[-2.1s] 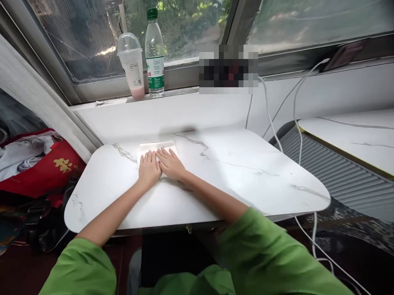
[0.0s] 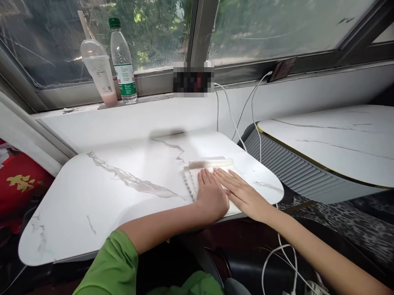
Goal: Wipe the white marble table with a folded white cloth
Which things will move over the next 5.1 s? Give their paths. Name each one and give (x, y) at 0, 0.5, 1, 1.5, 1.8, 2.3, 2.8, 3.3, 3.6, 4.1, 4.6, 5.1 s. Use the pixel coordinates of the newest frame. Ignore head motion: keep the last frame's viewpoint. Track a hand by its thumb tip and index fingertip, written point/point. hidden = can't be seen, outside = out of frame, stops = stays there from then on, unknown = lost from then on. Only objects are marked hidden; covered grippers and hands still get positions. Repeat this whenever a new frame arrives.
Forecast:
folded white cloth: (212, 184) (195, 147) (188, 140) (203, 170) (247, 187) (221, 150) (207, 136) (207, 140) (217, 164) (201, 170) (183, 141) (184, 147)
left hand: (222, 191)/(213, 173) (197, 149)/(193, 141) (191, 139)/(187, 131) (212, 176)/(205, 161) (262, 199)/(245, 177) (227, 156)/(219, 144) (211, 135)/(206, 128) (211, 144)/(206, 135) (226, 176)/(219, 160) (208, 176)/(204, 162) (183, 139)/(183, 132) (184, 150)/(184, 142)
right hand: (224, 190)/(211, 173) (200, 149)/(193, 141) (193, 138)/(187, 131) (211, 174)/(202, 159) (257, 195)/(243, 175) (227, 153)/(215, 141) (211, 134)/(205, 127) (212, 142)/(206, 133) (226, 171)/(218, 156) (210, 171)/(201, 159) (186, 136)/(182, 133) (187, 148)/(185, 140)

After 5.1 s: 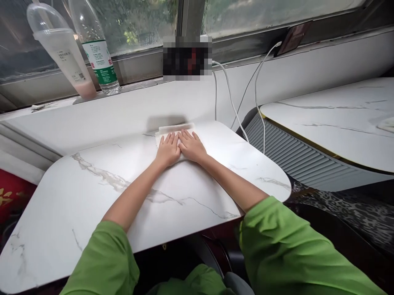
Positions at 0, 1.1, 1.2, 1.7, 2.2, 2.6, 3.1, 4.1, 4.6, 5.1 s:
folded white cloth: (177, 142) (144, 152) (144, 148) (143, 144) (143, 186) (124, 222) (110, 168) (112, 162) (92, 229) (85, 205)
left hand: (178, 146)/(177, 136) (141, 160)/(144, 149) (140, 153)/(143, 143) (140, 146)/(141, 136) (142, 196)/(144, 178) (120, 232)/(128, 207) (105, 174)/(112, 164) (108, 165)/(114, 155) (82, 238)/(94, 213) (73, 213)/(83, 195)
right hand: (181, 143)/(178, 133) (144, 158)/(145, 147) (143, 151)/(144, 140) (144, 143)/(144, 134) (145, 193)/(146, 175) (125, 235)/(125, 206) (109, 175)/(111, 161) (111, 168)/(114, 154) (83, 245)/(90, 215) (74, 219)/(80, 195)

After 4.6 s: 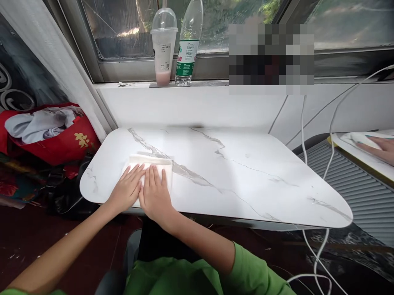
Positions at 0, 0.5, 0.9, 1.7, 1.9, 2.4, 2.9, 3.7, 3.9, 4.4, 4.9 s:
folded white cloth: (147, 179) (139, 162) (143, 135) (138, 149) (122, 172) (107, 174) (120, 142) (127, 135) (126, 140) (126, 172) (134, 166)
left hand: (141, 182)/(149, 169) (131, 165)/(137, 155) (139, 135)/(144, 130) (133, 152)/(137, 144) (115, 178)/(122, 164) (100, 172)/(104, 164) (117, 139)/(121, 137) (123, 132)/(127, 130) (122, 140)/(126, 136) (122, 172)/(125, 163) (130, 164)/(134, 157)
right hand: (140, 187)/(146, 169) (132, 169)/(136, 154) (141, 137)/(144, 128) (135, 154)/(138, 142) (116, 179)/(120, 163) (98, 181)/(105, 163) (118, 143)/(121, 135) (125, 134)/(127, 128) (125, 142)/(125, 134) (124, 178)/(125, 163) (130, 169)/(133, 156)

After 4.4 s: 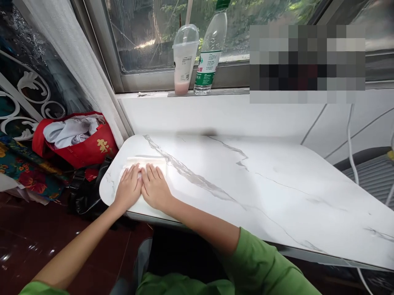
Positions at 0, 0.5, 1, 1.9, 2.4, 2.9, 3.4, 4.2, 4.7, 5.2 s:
folded white cloth: (143, 179) (151, 172) (161, 142) (167, 147) (198, 190) (192, 158) (192, 139) (219, 173) (241, 194) (233, 150)
left hand: (139, 178)/(142, 169) (146, 170)/(151, 164) (158, 138)/(161, 137) (165, 148)/(167, 142) (202, 191)/(204, 176) (192, 157)/(195, 148) (191, 135)/(194, 131) (222, 175)/(219, 161) (252, 195)/(247, 176) (233, 147)/(228, 138)
right hand: (141, 184)/(141, 169) (146, 176)/(150, 163) (164, 139)/(161, 136) (169, 150)/(170, 141) (207, 194)/(202, 176) (196, 157)/(194, 148) (196, 135)/(193, 131) (225, 176)/(219, 161) (253, 193)/(242, 175) (286, 96)/(294, 74)

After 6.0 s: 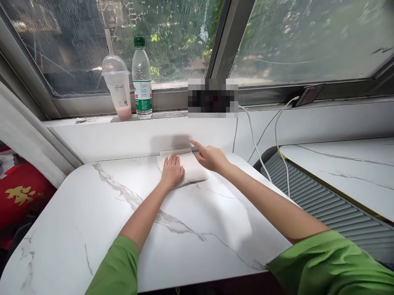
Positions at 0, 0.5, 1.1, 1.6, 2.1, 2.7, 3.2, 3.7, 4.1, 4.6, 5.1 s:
folded white cloth: (183, 168) (183, 168) (183, 168) (180, 173) (220, 240) (196, 172) (193, 161) (213, 184) (274, 224) (233, 170) (220, 158)
left hand: (181, 166)/(178, 157) (181, 166)/(178, 157) (181, 166)/(178, 158) (183, 175)/(180, 164) (233, 246)/(221, 217) (202, 174)/(198, 162) (196, 157)/(194, 150) (223, 184)/(216, 171) (299, 231)/(277, 203) (240, 171)/(232, 159) (224, 153)/(220, 146)
right hand: (198, 152)/(191, 139) (203, 112)/(206, 104) (200, 125)/(199, 115) (186, 173)/(181, 164) (230, 237)/(215, 214) (203, 171)/(196, 162) (198, 155)/(193, 149) (224, 183)/(215, 170) (291, 223)/(270, 199) (241, 168)/(229, 158) (225, 153)/(218, 145)

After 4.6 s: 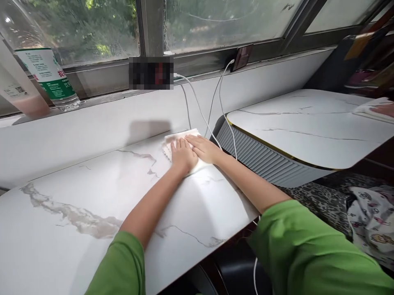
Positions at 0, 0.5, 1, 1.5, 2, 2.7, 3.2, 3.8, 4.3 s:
folded white cloth: (187, 151) (176, 141) (178, 156) (179, 220) (153, 162) (148, 153) (152, 185) (136, 161) (134, 160)
left hand: (193, 151)/(185, 140) (177, 136)/(174, 129) (180, 157)/(177, 145) (186, 226)/(181, 198) (156, 163)/(154, 150) (149, 151)/(147, 141) (154, 186)/(152, 171) (135, 162)/(136, 152) (130, 160)/(131, 150)
right hand: (194, 148)/(183, 140) (179, 135)/(172, 128) (183, 155)/(178, 143) (187, 217)/(174, 192) (159, 160)/(154, 149) (152, 148)/(148, 140) (160, 182)/(154, 172) (140, 159)/(138, 149) (136, 157)/(134, 148)

